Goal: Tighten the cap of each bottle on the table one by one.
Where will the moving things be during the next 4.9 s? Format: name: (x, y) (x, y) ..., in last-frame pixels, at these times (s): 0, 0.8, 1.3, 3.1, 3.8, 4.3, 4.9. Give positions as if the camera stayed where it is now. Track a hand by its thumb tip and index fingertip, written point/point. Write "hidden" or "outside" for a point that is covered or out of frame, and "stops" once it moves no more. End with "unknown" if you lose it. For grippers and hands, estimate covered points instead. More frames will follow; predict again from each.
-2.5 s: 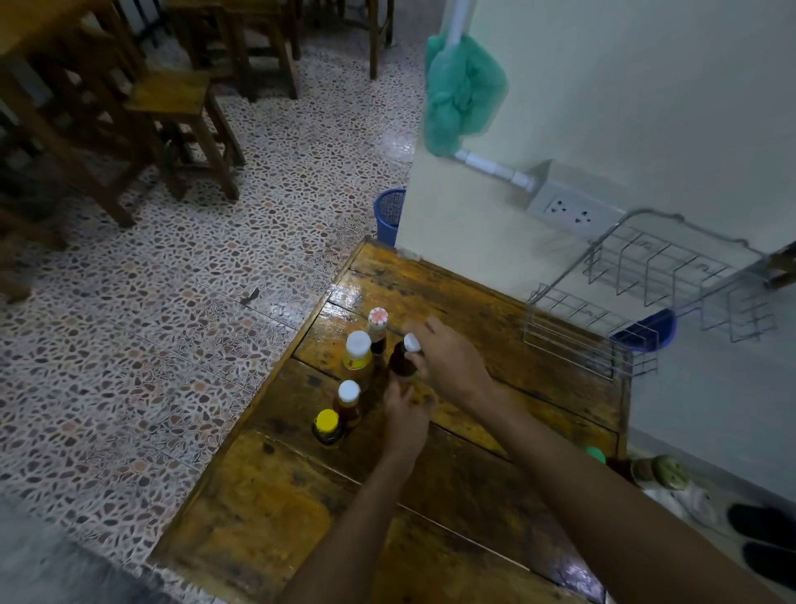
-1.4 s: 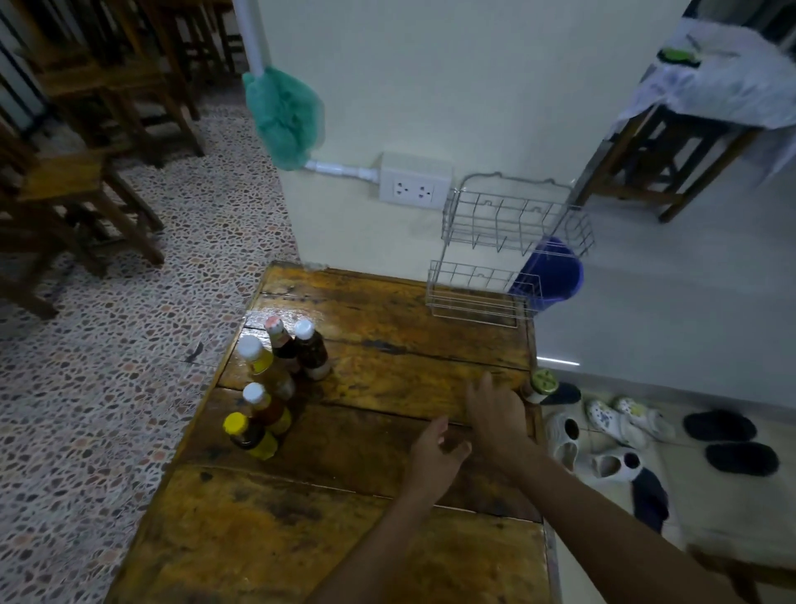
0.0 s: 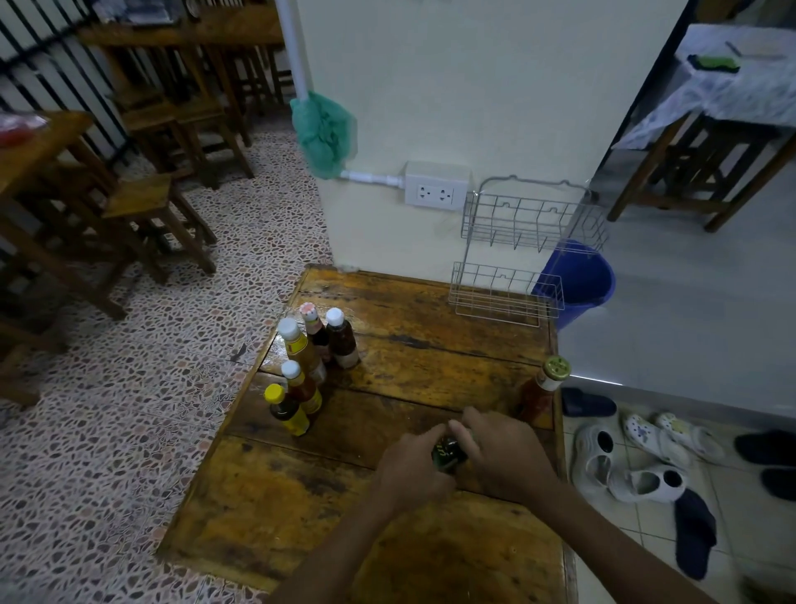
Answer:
small green-capped bottle: (448, 453) (403, 440) (376, 429) (335, 370) stops
red ketchup bottle with gold cap: (540, 390) (540, 390) (540, 390) (540, 390) (533, 403) (551, 409) (503, 449)
left hand: (453, 476)/(456, 440) (424, 468)/(421, 429) (386, 437)/(378, 406) (357, 395)/(331, 367) (554, 432)/(541, 385) (565, 433)/(558, 399) (514, 487)/(509, 460)
right hand: (458, 423)/(468, 432) (409, 406)/(418, 421) (383, 394)/(391, 406) (346, 386)/(329, 349) (539, 402)/(543, 370) (570, 401)/(566, 381) (526, 381)/(540, 397)

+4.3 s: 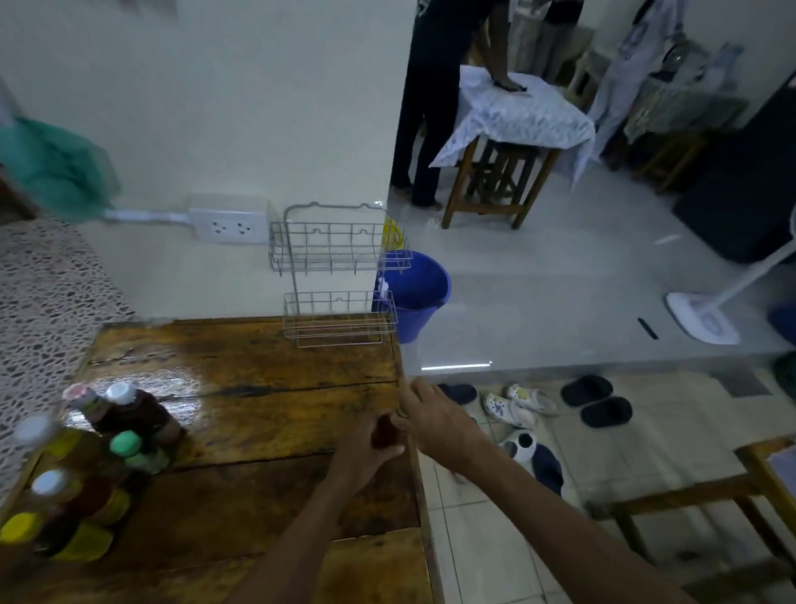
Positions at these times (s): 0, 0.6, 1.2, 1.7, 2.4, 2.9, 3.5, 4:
red ketchup bottle with gold cap: (389, 428) (339, 492) (268, 538) (200, 525) (176, 536) (209, 532) (200, 501) (194, 508)
left hand: (406, 448)/(395, 416) (353, 531)/(346, 502) (257, 577)/(237, 539) (201, 579)/(212, 518) (176, 593)/(200, 530) (201, 564)/(193, 509) (219, 533)/(204, 493) (207, 539)/(204, 494)
right hand: (394, 420)/(389, 401) (337, 418)/(357, 430) (301, 491)/(298, 467) (189, 465)/(220, 474) (150, 484)/(191, 482) (236, 489)/(245, 493) (150, 502)/(196, 480) (156, 520)/(173, 478)

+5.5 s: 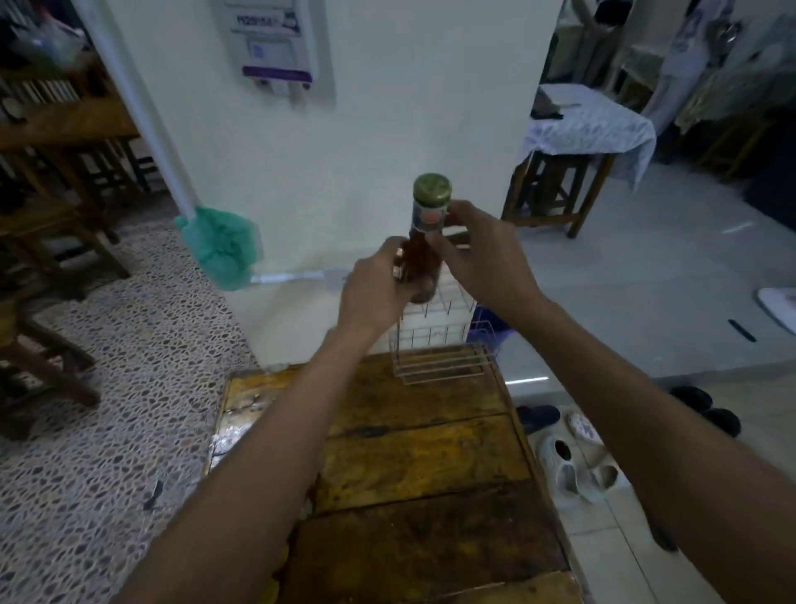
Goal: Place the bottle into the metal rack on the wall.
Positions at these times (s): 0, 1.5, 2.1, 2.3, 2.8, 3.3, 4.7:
red ketchup bottle with gold cap: (424, 243) (404, 255) stops
tall tan sauce bottle with yellow label: (244, 499) (244, 499) (244, 499) (244, 499) (211, 490) (212, 298) (436, 243)
left hand: (428, 282)/(410, 245) (407, 285)/(386, 250) (203, 456)/(200, 443) (200, 519)/(205, 487) (212, 517)/(207, 476) (223, 303)/(214, 258) (454, 233)/(426, 217)
right hand: (432, 234)/(435, 212) (411, 251)/(418, 232) (269, 437)/(260, 409) (237, 491)/(212, 468) (188, 481)/(176, 462) (168, 242)/(183, 191) (437, 272)/(444, 246)

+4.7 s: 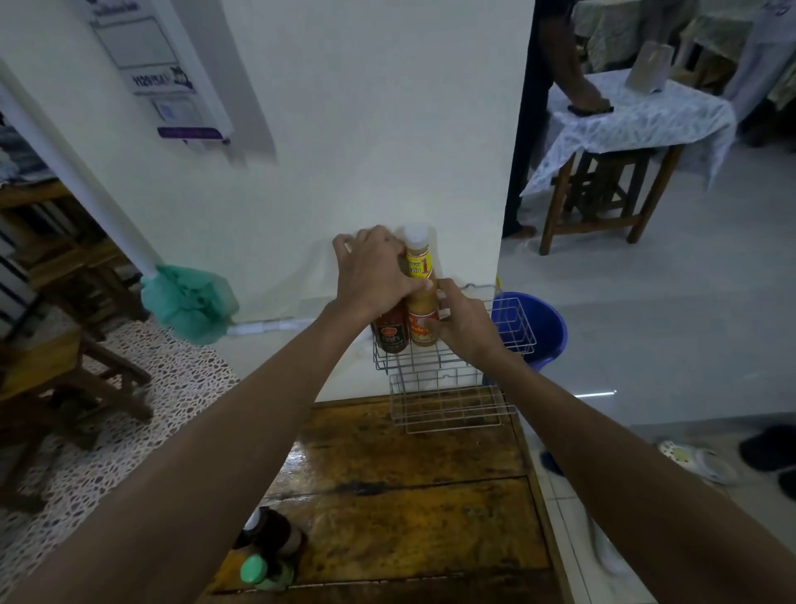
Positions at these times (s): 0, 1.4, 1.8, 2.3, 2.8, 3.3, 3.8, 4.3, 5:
small dark bottle with yellow cap: outside outside outside outside outside (412, 407) (409, 378) (402, 379) (400, 378)
small orange sauce bottle with white cap: outside outside outside outside outside (440, 392) (435, 379) (427, 378) (424, 376)
left hand: (434, 280)/(404, 261) (343, 423)/(302, 373) outside outside outside (408, 417)/(405, 387) (413, 401)/(404, 381) (403, 389)/(393, 371) (403, 400)/(384, 382)
right hand: (420, 322)/(431, 291) (427, 408)/(433, 370) outside/(272, 579) outside outside/(305, 584) (441, 407)/(444, 379) (432, 397)/(439, 375) (424, 391)/(432, 370) (421, 397)/(436, 373)

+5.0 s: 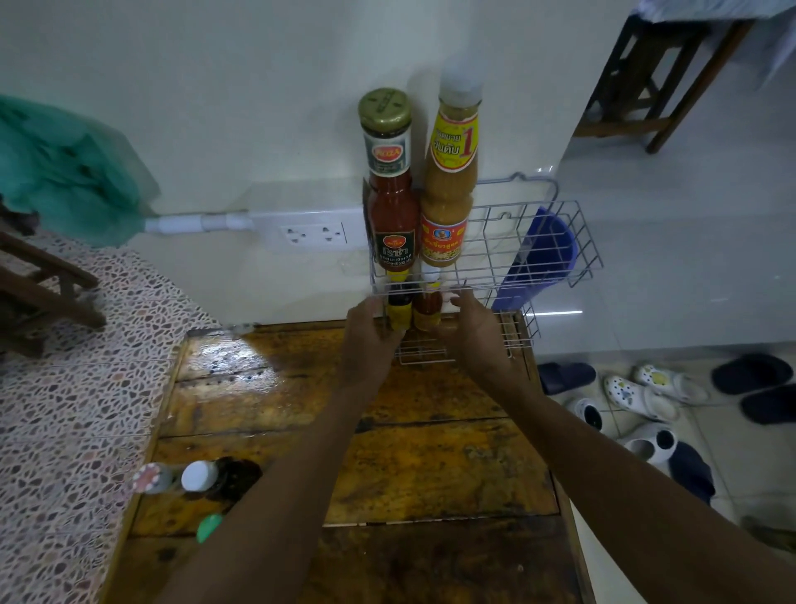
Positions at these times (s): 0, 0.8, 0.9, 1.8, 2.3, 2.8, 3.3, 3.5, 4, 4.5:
dark sauce bottle with white cap: (224, 478) (225, 481) (228, 479) (503, 318) (488, 289) (482, 290) stops
small green-capped bottle: (211, 529) (221, 538) (222, 539) (441, 312) (457, 308) (452, 309) stops
dark bottle with pink-patterned cap: (162, 478) (162, 478) (162, 478) (162, 478) (162, 478) (162, 478) (162, 478) (162, 478) (162, 478) (183, 493)
left hand: (402, 329)/(378, 305) (245, 544)/(216, 523) (246, 535)/(223, 511) (456, 327)/(432, 303) (465, 323)/(442, 301) (447, 323)/(444, 329) (444, 318)/(440, 326) (445, 318)/(443, 327) (379, 425)/(371, 424) (223, 535)/(181, 492)
right hand: (425, 327)/(446, 298) (240, 505)/(237, 448) (238, 504)/(234, 452) (493, 340)/(508, 311) (477, 311)/(491, 290) (479, 314)/(492, 287) (475, 316)/(492, 290) (476, 315)/(491, 288) (431, 380)/(447, 351) (176, 511)/(188, 455)

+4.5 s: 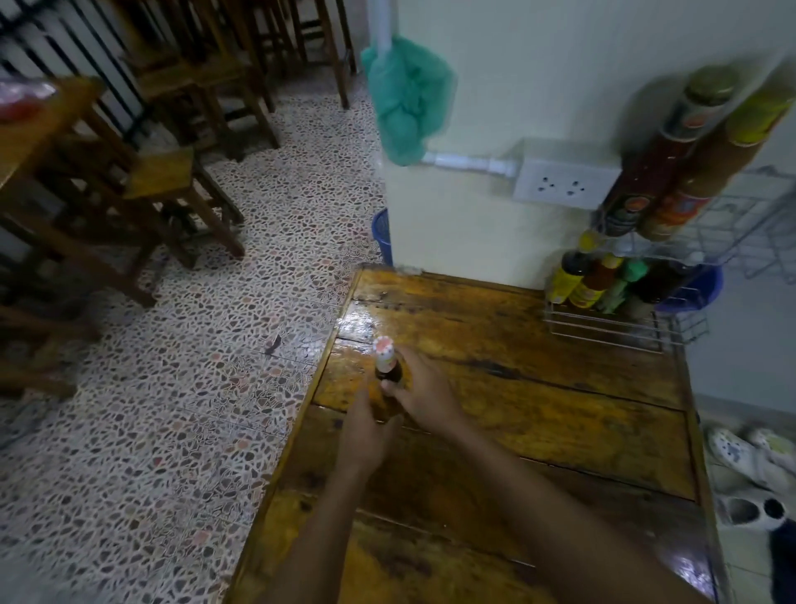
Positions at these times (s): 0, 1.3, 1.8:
dark bottle with pink-patterned cap: (388, 371) (720, 301) (703, 287)
left hand: (402, 416)/(370, 376) (639, 412)/(610, 364) (637, 411)/(610, 365)
right hand: (382, 382)/(392, 345) (711, 306)/(732, 295) (708, 297)/(710, 273)

